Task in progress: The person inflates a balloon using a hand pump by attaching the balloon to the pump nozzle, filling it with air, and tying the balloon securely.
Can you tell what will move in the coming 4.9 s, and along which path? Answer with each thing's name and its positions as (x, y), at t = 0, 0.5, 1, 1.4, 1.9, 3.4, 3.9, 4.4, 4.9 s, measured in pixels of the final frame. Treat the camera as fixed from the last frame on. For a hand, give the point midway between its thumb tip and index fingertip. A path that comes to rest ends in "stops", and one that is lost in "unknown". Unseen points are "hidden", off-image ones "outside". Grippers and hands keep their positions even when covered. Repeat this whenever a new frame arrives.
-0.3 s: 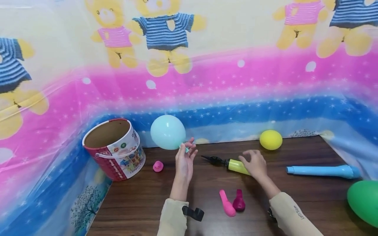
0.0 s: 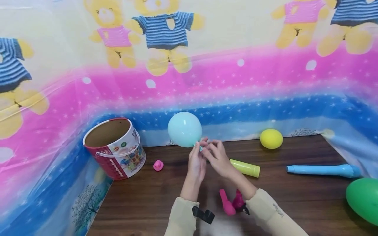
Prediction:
light blue balloon: (185, 129) (175, 129) (171, 124) (187, 123) (204, 120) (220, 162) (220, 146) (216, 158) (226, 181)
left hand: (197, 141) (194, 141) (184, 138) (196, 144) (204, 144) (202, 150) (209, 154) (202, 155) (199, 158)
right hand: (200, 147) (199, 157) (206, 169) (221, 146) (214, 132) (204, 146) (205, 148) (204, 149) (205, 159)

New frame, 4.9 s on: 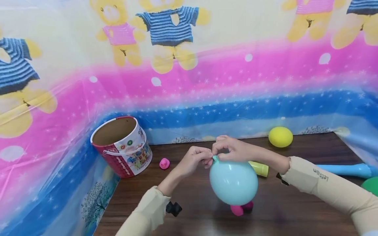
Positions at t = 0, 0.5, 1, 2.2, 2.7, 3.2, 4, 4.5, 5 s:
light blue balloon: (233, 181) (232, 166) (236, 158) (232, 152) (221, 152) (225, 158) (233, 167) (231, 183) (229, 183)
left hand: (205, 157) (206, 156) (209, 153) (209, 155) (220, 153) (222, 163) (228, 141) (232, 155) (227, 156)
right hand: (212, 158) (212, 153) (214, 149) (211, 151) (223, 144) unknown

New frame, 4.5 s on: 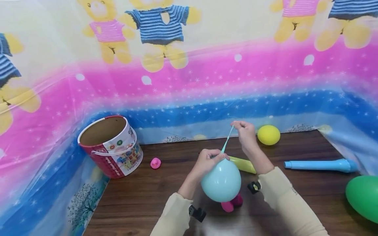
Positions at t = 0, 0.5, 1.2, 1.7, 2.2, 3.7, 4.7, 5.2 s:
light blue balloon: (221, 180) (219, 181) (224, 176) (240, 159) (286, 130) (295, 137) stops
yellow hand pump with black nozzle: (239, 163) (239, 163) (239, 163) (239, 163) (239, 163) (239, 163) (230, 161) (232, 162)
bright pink balloon: (227, 206) (227, 206) (227, 206) (227, 206) (227, 206) (214, 187) (190, 176) (184, 175)
left hand: (222, 153) (217, 154) (209, 152) (210, 169) (215, 185) (206, 175) (192, 161) (187, 158)
right hand: (226, 123) (218, 134) (220, 143) (253, 138) (298, 135) (257, 143) (240, 161) (245, 157)

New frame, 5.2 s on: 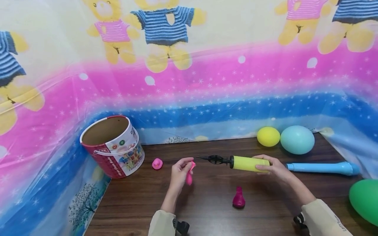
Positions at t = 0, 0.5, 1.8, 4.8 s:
yellow hand pump with black nozzle: (241, 163) (241, 165) (230, 165) (216, 151)
bright pink balloon: (190, 176) (190, 175) (185, 149) (137, 144)
left hand: (189, 159) (190, 159) (191, 145) (149, 138)
right hand: (247, 159) (245, 161) (231, 164) (221, 146)

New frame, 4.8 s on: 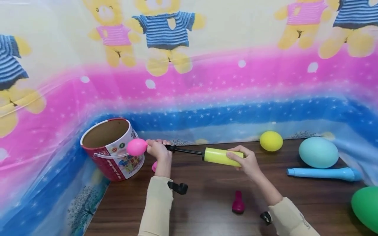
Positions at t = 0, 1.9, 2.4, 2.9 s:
yellow hand pump with black nozzle: (215, 156) (216, 152) (211, 151) (206, 154)
bright pink balloon: (137, 147) (134, 149) (138, 148) (145, 150)
left hand: (149, 140) (151, 140) (154, 140) (160, 143)

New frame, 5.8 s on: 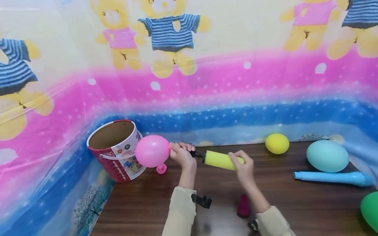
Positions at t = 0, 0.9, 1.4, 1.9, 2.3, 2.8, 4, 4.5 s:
yellow hand pump with black nozzle: (216, 159) (236, 169) (239, 174) (239, 180) stops
bright pink balloon: (153, 151) (144, 161) (152, 146) (167, 145) (187, 147) (186, 147) (207, 134) (235, 145)
left hand: (171, 144) (165, 152) (172, 148) (187, 146) (206, 149) (205, 147) (206, 156) (213, 161)

